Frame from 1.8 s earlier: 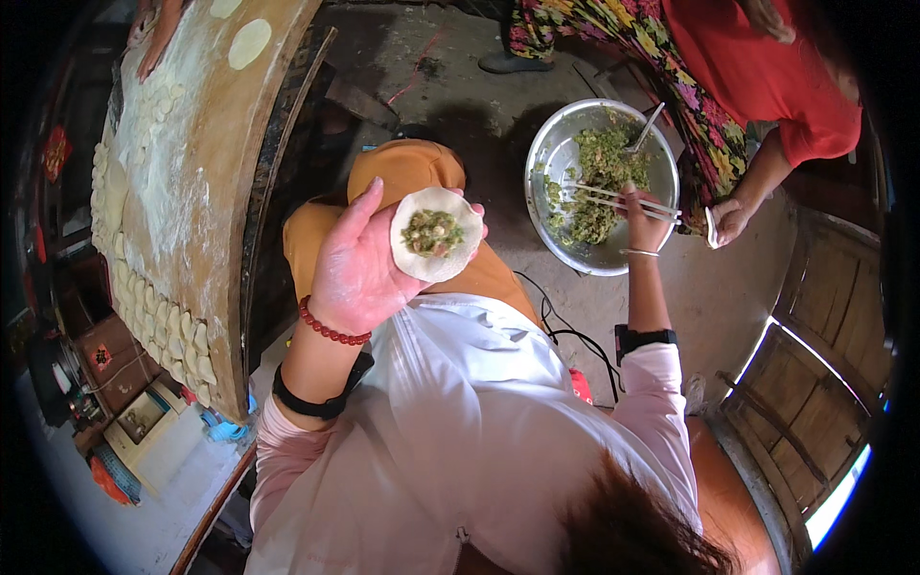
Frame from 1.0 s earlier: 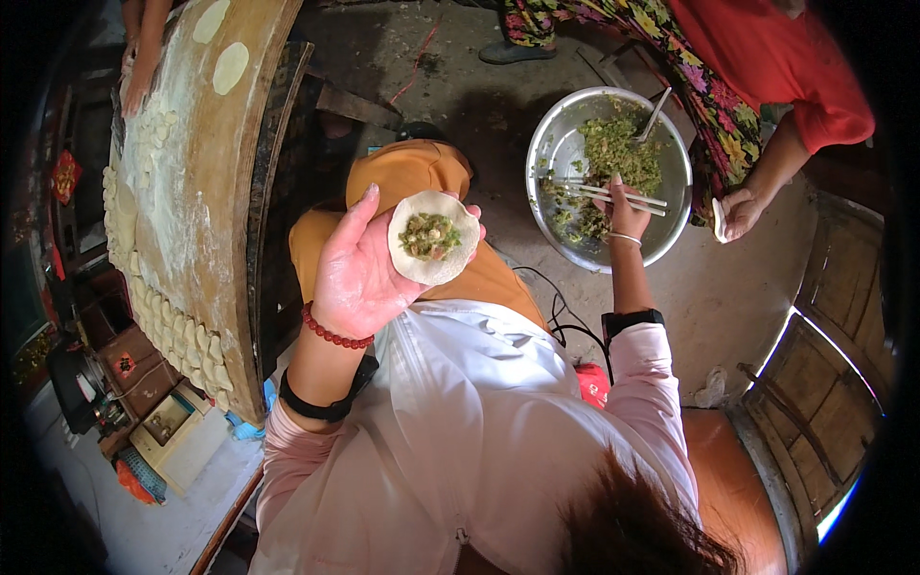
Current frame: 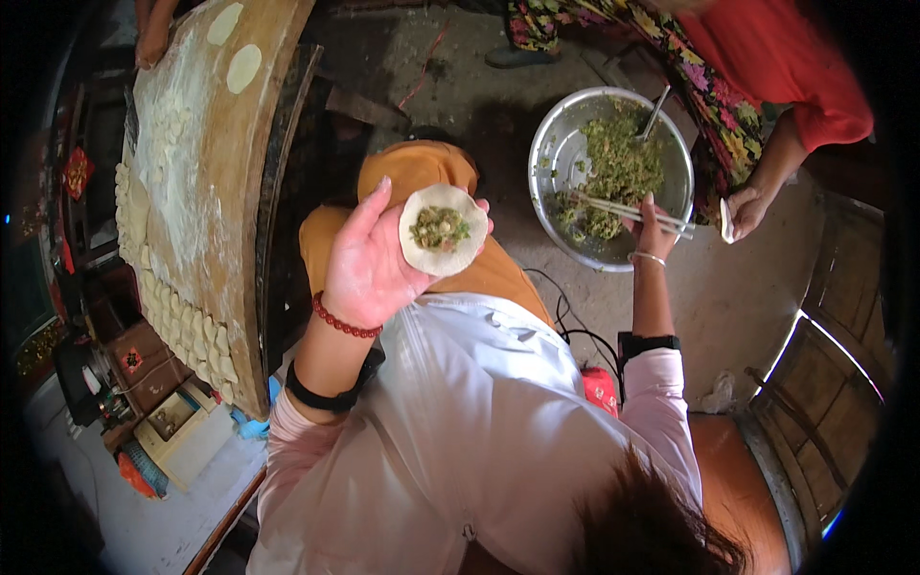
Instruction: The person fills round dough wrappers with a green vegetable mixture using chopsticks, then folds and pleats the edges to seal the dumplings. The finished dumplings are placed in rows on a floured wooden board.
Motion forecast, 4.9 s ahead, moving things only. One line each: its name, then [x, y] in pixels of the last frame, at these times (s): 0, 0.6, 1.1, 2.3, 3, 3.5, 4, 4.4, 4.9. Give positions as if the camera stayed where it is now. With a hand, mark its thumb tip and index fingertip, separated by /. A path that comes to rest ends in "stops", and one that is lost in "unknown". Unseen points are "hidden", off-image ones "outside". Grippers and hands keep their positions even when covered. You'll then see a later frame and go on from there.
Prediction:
dumpling wrapper with green filling: [441, 230] [457, 250] [396, 289] [402, 282] [413, 292] [403, 294] [396, 292] [397, 271] [390, 268]
pair of white chopsticks: [634, 214] [604, 249] [560, 279] [541, 247] [518, 249] [525, 260] [523, 248] [643, 196] [577, 225]
left hand: [381, 178]/[462, 189] [393, 190]/[483, 206] [336, 234]/[429, 243] [326, 223]/[433, 238] [338, 230]/[442, 252] [328, 227]/[438, 248] [329, 230]/[430, 249] [354, 232]/[422, 231] [359, 232]/[412, 222]
right hand: [654, 197]/[645, 204] [674, 218]/[645, 225] [657, 256]/[631, 247] [626, 193]/[590, 212] [573, 189]/[553, 208] [585, 194]/[565, 212] [588, 177]/[562, 203] [628, 172]/[626, 174] [572, 259]/[576, 228]

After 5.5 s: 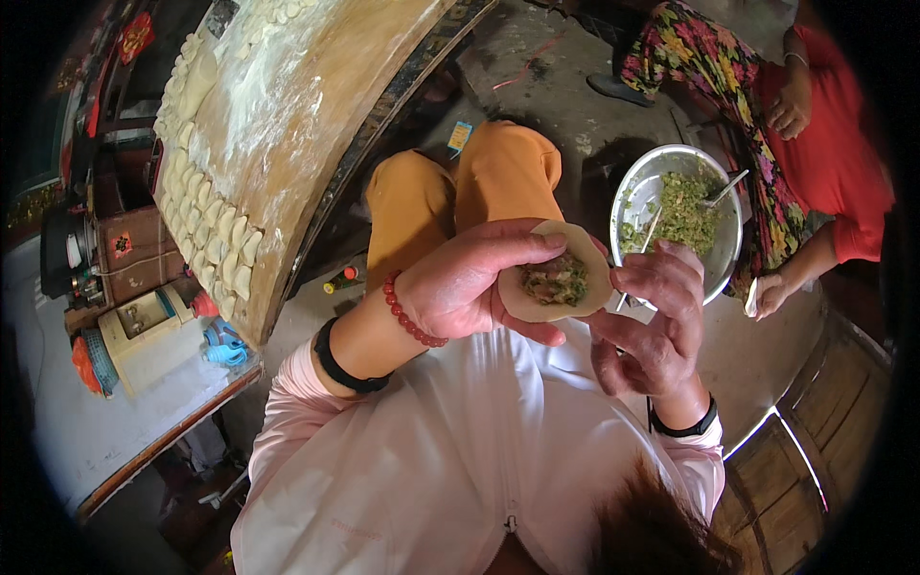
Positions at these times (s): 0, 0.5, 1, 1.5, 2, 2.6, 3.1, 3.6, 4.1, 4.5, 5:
dumpling wrapper with green filling: [555, 273] [552, 287] [553, 295] [541, 315] [528, 320] [525, 317] [537, 247] [554, 252] [553, 265] [553, 276] [547, 279]
left hand: [548, 232]/[588, 244] [545, 248]/[582, 258] [557, 328]/[593, 275] [556, 354]/[582, 236] [546, 365]/[570, 251] [552, 357]/[578, 261] [536, 283]/[539, 201] [553, 290]/[560, 206] [548, 305]/[570, 221] [553, 312]/[572, 230] [545, 319]/[561, 242]
right hand: [604, 324]/[599, 319] [563, 330]/[562, 315] [550, 326]/[573, 302] [550, 345]/[566, 269] [537, 353]/[530, 309] [548, 335]/[542, 307] [597, 275]/[606, 224] [541, 293]/[578, 230] [547, 292]/[572, 255] [560, 307]/[573, 277] [540, 301]/[566, 230]

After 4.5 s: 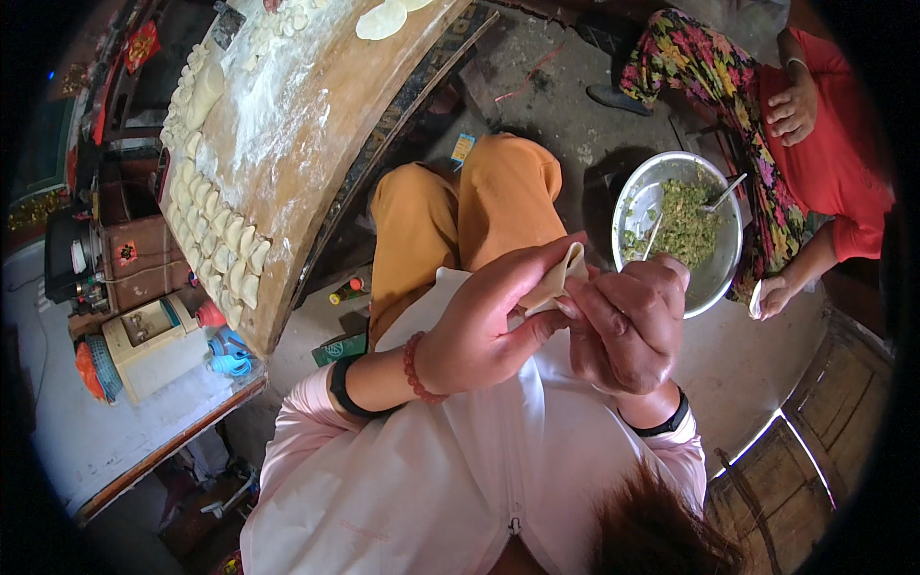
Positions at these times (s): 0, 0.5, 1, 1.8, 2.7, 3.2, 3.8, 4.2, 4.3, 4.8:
dumpling wrapper with green filling: [556, 282] [551, 285] [540, 294] [540, 308] [532, 316] [536, 316] [530, 324] [543, 305] [550, 300] [584, 246]
left hand: [557, 316]/[574, 237] [549, 323]/[563, 249] [539, 323]/[562, 254] [538, 341]/[564, 289] [539, 336]/[570, 284] [539, 337]/[569, 289] [536, 345]/[559, 306] [532, 325]/[573, 258] [537, 322]/[575, 251] [581, 305]/[572, 207]
right hand: [563, 311]/[575, 281] [545, 305]/[568, 236] [544, 312]/[560, 277] [538, 338]/[555, 273] [540, 347]/[551, 303] [554, 334]/[554, 309] [539, 344]/[545, 316] [600, 241]/[519, 265] [597, 237]/[522, 265] [627, 221]/[561, 217]

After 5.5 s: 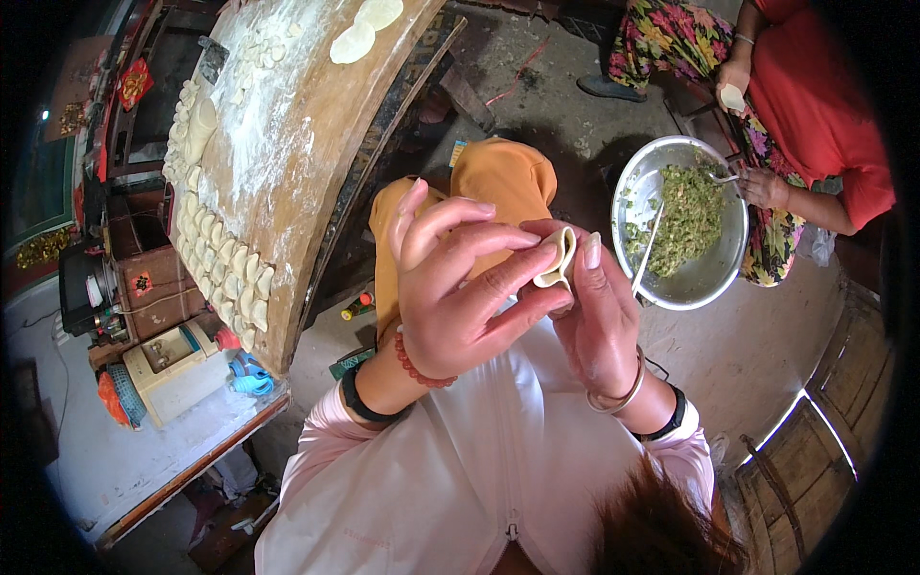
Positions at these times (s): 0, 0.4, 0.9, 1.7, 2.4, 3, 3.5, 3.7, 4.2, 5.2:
dumpling wrapper with green filling: [558, 262] [545, 277] [543, 278] [538, 291] [532, 312] [522, 316] [516, 315] [517, 311] [521, 308] [523, 302]
left hand: [552, 293]/[551, 255] [517, 278]/[536, 268] [552, 303]/[537, 236] [535, 306]/[535, 259] [519, 345]/[512, 308] [513, 344]/[511, 316] [503, 344]/[495, 314] [510, 343]/[502, 310] [504, 310]/[503, 308] [511, 331]/[498, 286]
right hand: [600, 236]/[528, 225] [592, 241]/[515, 240] [601, 225]/[522, 237] [590, 226]/[509, 262] [560, 241]/[491, 295] [544, 249]/[482, 302] [546, 256]/[478, 298] [547, 249]/[479, 290] [554, 246]/[484, 281] [560, 244]/[500, 275]

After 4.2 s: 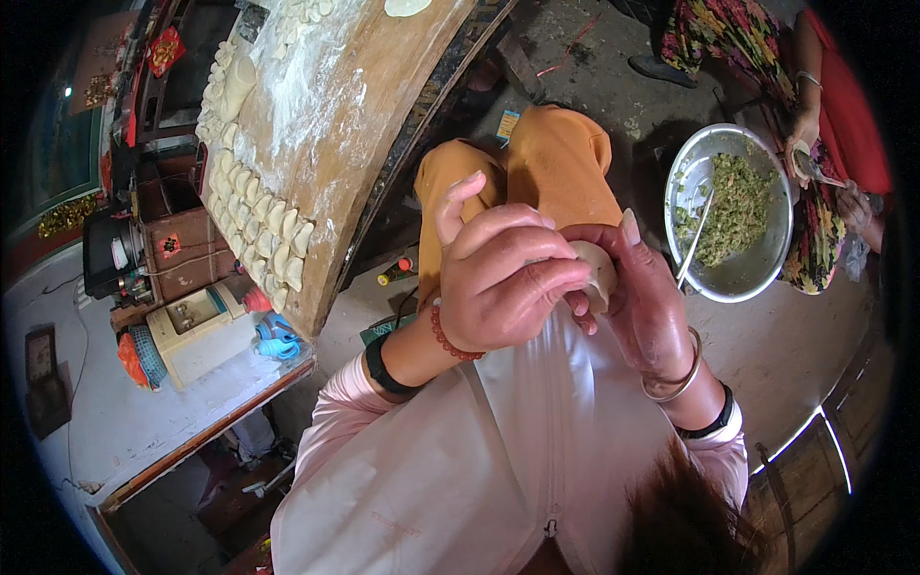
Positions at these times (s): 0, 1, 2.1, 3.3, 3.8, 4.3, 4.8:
dumpling wrapper with green filling: [594, 275] [596, 267] [583, 226] [569, 282] [338, 180] [321, 173] [375, 94]
left hand: [574, 276]/[575, 274] [582, 299]/[576, 247] [588, 253]/[571, 249] [575, 304]/[603, 262] [366, 171]/[346, 157] [328, 183]/[300, 179] [386, 107]/[376, 99]
right hand: [633, 212]/[554, 243] [638, 210]/[573, 238] [664, 212]/[581, 181] [644, 199]/[569, 215] [628, 182]/[569, 209] [651, 186]/[595, 212] [648, 187]/[598, 210]

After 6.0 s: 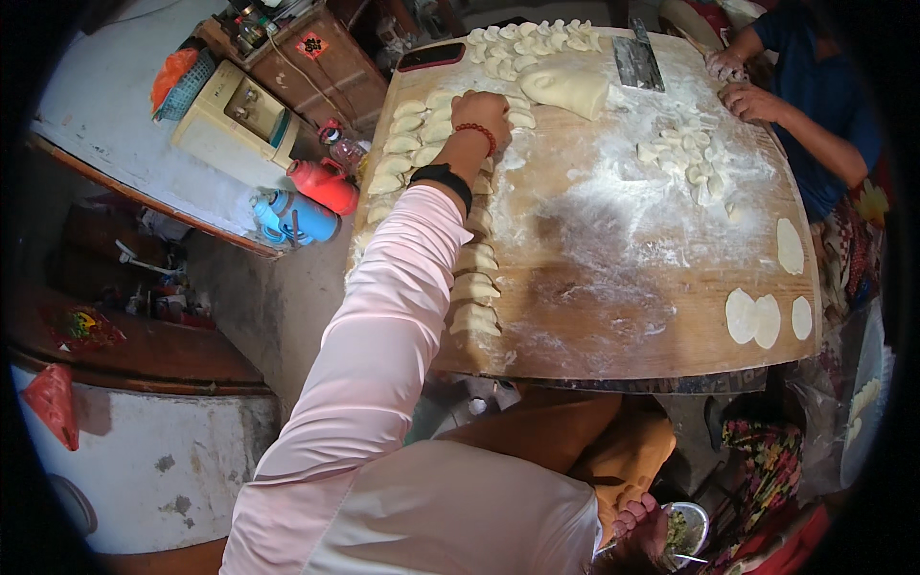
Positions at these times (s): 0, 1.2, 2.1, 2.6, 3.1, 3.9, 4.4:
pair of white chopsticks: [606, 541] [606, 541] [606, 541] [606, 541] [608, 534] [619, 559] [629, 558]
plain round dough wrapper: [740, 316] [741, 315] [632, 568] [661, 552] [656, 543] [664, 549] [666, 545]
left hand: [510, 129]/[502, 115] [729, 290]/[720, 277] [657, 539]/[652, 535] [675, 529]/[673, 530] [659, 531]/[662, 522] [674, 517]/[670, 518] [676, 511]/[672, 511]
right hand: [672, 508]/[648, 499] outside/[642, 557] [648, 567]/[650, 550] outside/[676, 565] [598, 544]/[606, 531] [629, 561]/[627, 559] [637, 558]/[634, 557]

